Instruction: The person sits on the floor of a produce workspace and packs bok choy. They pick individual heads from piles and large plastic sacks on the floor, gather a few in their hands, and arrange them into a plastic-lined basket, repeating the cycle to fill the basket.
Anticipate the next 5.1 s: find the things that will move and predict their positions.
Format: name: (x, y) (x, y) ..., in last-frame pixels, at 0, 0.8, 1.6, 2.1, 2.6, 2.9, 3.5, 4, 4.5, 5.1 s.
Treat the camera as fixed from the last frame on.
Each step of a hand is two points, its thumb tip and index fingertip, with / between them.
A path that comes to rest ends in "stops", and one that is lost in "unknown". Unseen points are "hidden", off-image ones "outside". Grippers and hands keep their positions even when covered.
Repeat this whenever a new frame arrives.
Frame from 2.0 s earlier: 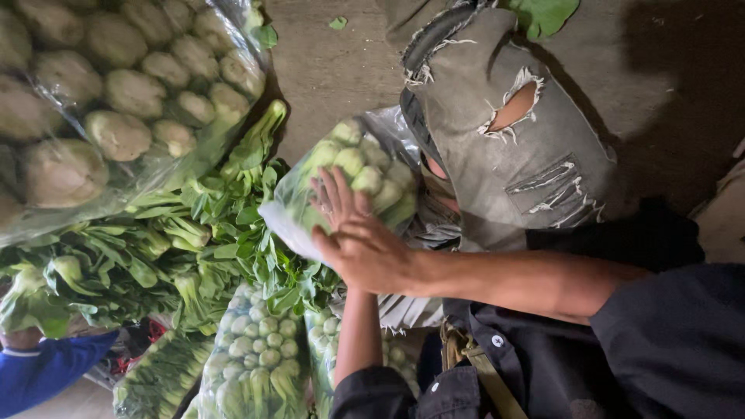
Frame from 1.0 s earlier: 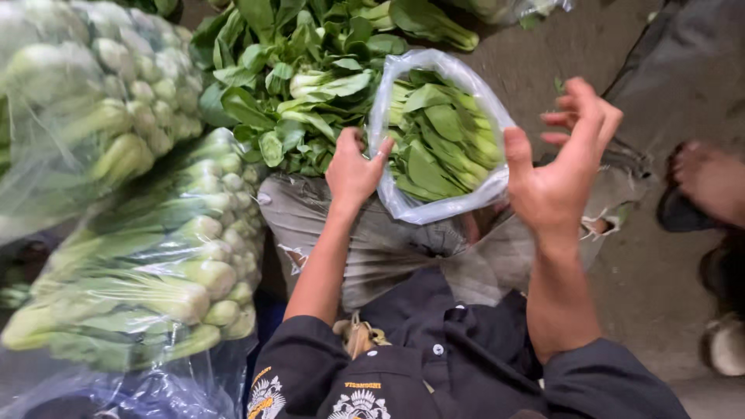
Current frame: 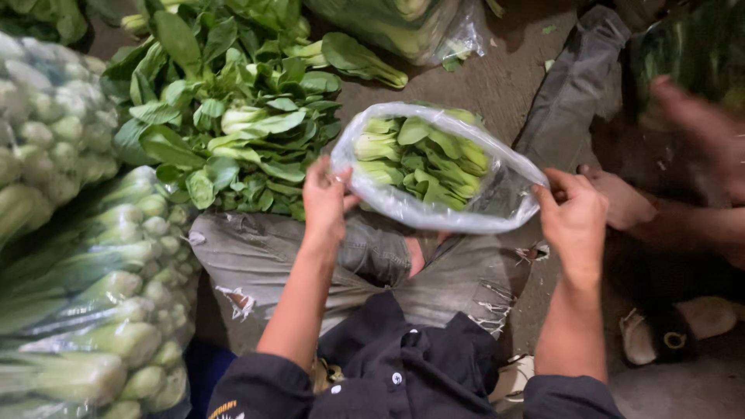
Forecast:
clear plastic bag of bok choy with rolled rim: (428, 165) (422, 161) (422, 159) (420, 154) (416, 158) (418, 159) (427, 151) (418, 154) (411, 160) (420, 163)
left hand: (345, 169)/(338, 158) (345, 147)/(348, 161) (370, 101)/(364, 86) (350, 140)/(326, 139) (335, 189)/(337, 190) (325, 168)/(322, 165) (370, 151)/(372, 132) (415, 205)/(425, 196) (403, 206)/(399, 208) (366, 145)/(345, 125)
right hand: (538, 186)/(547, 174) (497, 162)/(499, 143) (504, 144)/(507, 139) (518, 176)/(531, 174) (495, 179)/(495, 179) (514, 156)/(518, 151) (514, 101)/(518, 101) (445, 239)/(446, 218) (454, 232)/(454, 223) (413, 141)/(415, 114)

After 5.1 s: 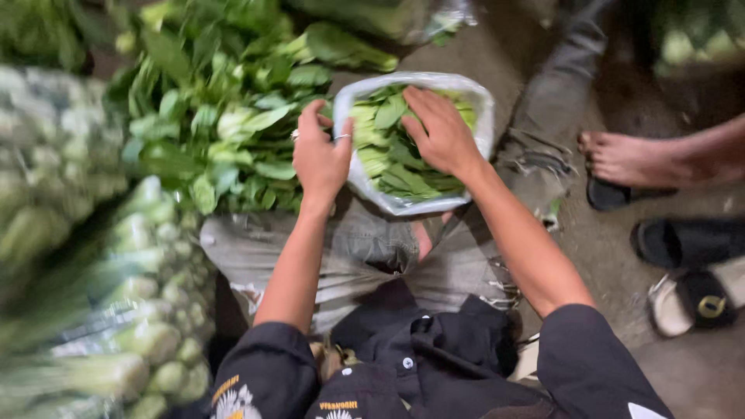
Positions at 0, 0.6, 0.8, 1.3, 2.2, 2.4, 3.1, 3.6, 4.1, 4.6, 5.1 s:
bunch of four bok choy heads: hidden hidden hidden hidden hidden (237, 137) (319, 249) (299, 275) (308, 267) (346, 267) (425, 255)
left hand: (358, 131)/(335, 113) (342, 131)/(341, 121) (344, 127)/(341, 118) (358, 120)/(348, 105) (164, 143)/(142, 135) (227, 196)/(232, 189) (323, 276)/(296, 244) (282, 295)/(233, 248) (306, 282)/(259, 262) (363, 325)/(320, 238) (347, 195)/(314, 189)
right hand: (404, 121)/(404, 93) (396, 179)/(392, 123) (402, 154)/(394, 109) (381, 140)/(387, 96) (258, 178)/(233, 134) (262, 147)/(255, 141) (350, 249)/(345, 229) (350, 264)/(345, 241) (334, 274)/(327, 232) (353, 311)/(345, 226) (410, 288)/(417, 226)

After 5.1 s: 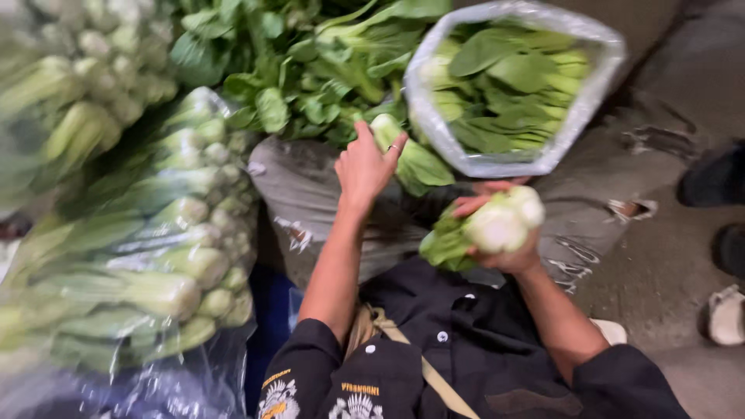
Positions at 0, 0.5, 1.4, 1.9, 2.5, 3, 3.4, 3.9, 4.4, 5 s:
bunch of four bok choy heads: (491, 226) (413, 210) (395, 191) (399, 210) (407, 219) (489, 175) (498, 224) (494, 233) (398, 209) (379, 197)
left hand: (406, 140)/(369, 127) (378, 164)/(363, 133) (366, 168)/(362, 129) (363, 188)/(373, 142) (408, 197)/(410, 160) (428, 137)/(452, 107) (302, 23)/(310, 16) outside (336, 165)/(352, 119) (325, 151)/(361, 120)
right hand: (465, 258)/(488, 191) (431, 265)/(422, 186) (398, 246)/(401, 168) (404, 265)/(407, 193) (393, 261)/(436, 172) (440, 240)/(495, 144) (466, 267)/(478, 151) (470, 296)/(474, 173) (440, 291)/(394, 156) (386, 240)/(395, 160)

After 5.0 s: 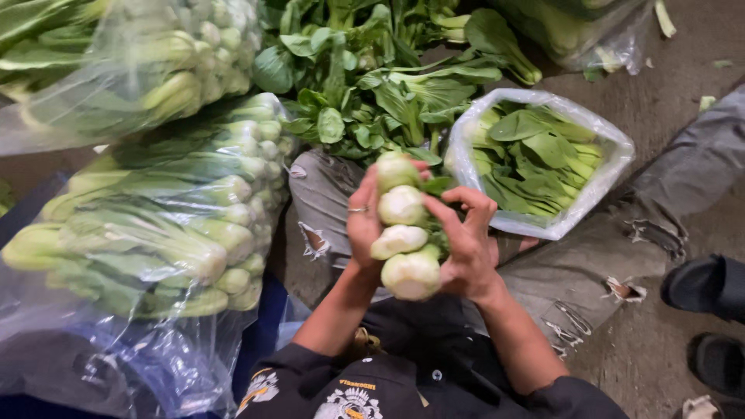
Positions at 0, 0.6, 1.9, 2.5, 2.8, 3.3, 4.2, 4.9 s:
clear plastic bag of bok choy with rolled rim: (539, 163) (539, 163) (529, 171) (507, 177) (506, 172) (515, 173) (516, 165) (507, 177)
bunch of four bok choy heads: (405, 227) (408, 274) (498, 167) (486, 186) (485, 179) (487, 193) (486, 182) (481, 187)
left hand: (370, 174)/(407, 157) (365, 227)/(402, 199) (436, 184)/(439, 183) (446, 142)/(425, 127) (453, 112)/(453, 107) (469, 120)/(473, 108) (514, 225)/(522, 236) (456, 224)/(450, 235)
right hand: (397, 270)/(429, 198) (376, 333)/(430, 238) (463, 207)/(504, 147) (465, 166)/(474, 120) (457, 162)/(454, 139) (465, 167)/(458, 157) (472, 196)/(476, 135) (482, 184)/(484, 144)

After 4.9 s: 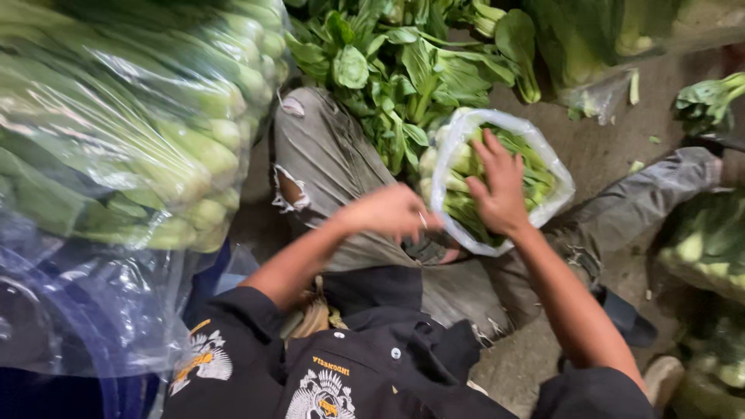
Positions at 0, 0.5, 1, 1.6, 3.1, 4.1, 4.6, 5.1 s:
clear plastic bag of bok choy with rolled rim: (495, 180) (502, 187) (502, 187) (502, 187) (491, 180) (487, 177) (490, 170) (476, 176)
single bok choy head: hidden hidden outside outside (494, 125) (505, 136) stops
left hand: (437, 212)/(424, 220) (448, 95)/(440, 91) (364, 7)/outside outside (486, 98)/(489, 91) (422, 173)/(396, 149) (530, 183)/(537, 142) (503, 205)/(510, 164)
right hand: (467, 180)/(479, 142) (496, 159)/(503, 139) (458, 188)/(473, 164) (449, 190)/(468, 163) (494, 139)/(511, 120) (551, 175)/(568, 167) (543, 194)/(548, 189) (556, 170)/(569, 164)

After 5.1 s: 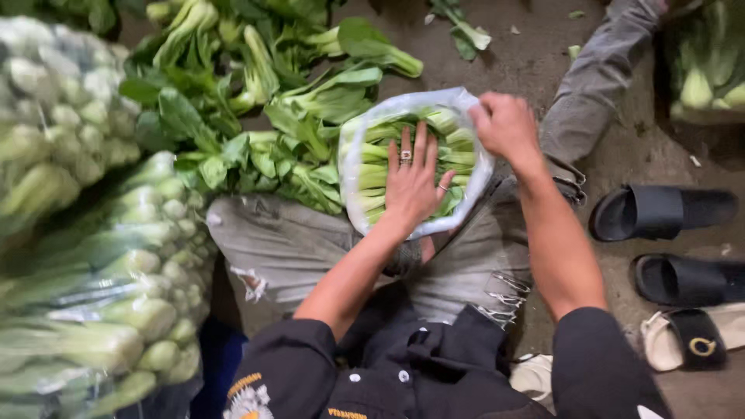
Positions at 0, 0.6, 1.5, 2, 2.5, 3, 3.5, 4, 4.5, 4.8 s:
bunch of one large and one small bok choy: (332, 95) (332, 95) (332, 95) (332, 95) (318, 98) (323, 38) (373, 244) (442, 269) (426, 288) (423, 281)
left hand: (452, 172)/(431, 135) (448, 165)/(430, 121) (445, 213)/(458, 226) (396, 206)/(405, 214) (300, 148)/(292, 125) (248, 157)/(238, 142) (342, 241)/(337, 212) (314, 183)/(309, 163) (300, 156)/(302, 156) (280, 145)/(303, 135)
right hand: (476, 113)/(487, 97) (487, 196)/(508, 175) (480, 107)/(482, 128) (505, 85)/(516, 71) (317, 118)/(308, 87) (322, 85)/(320, 22) (360, 292)/(374, 201) (452, 282)/(442, 202) (449, 296)/(424, 216) (446, 289)/(425, 214)

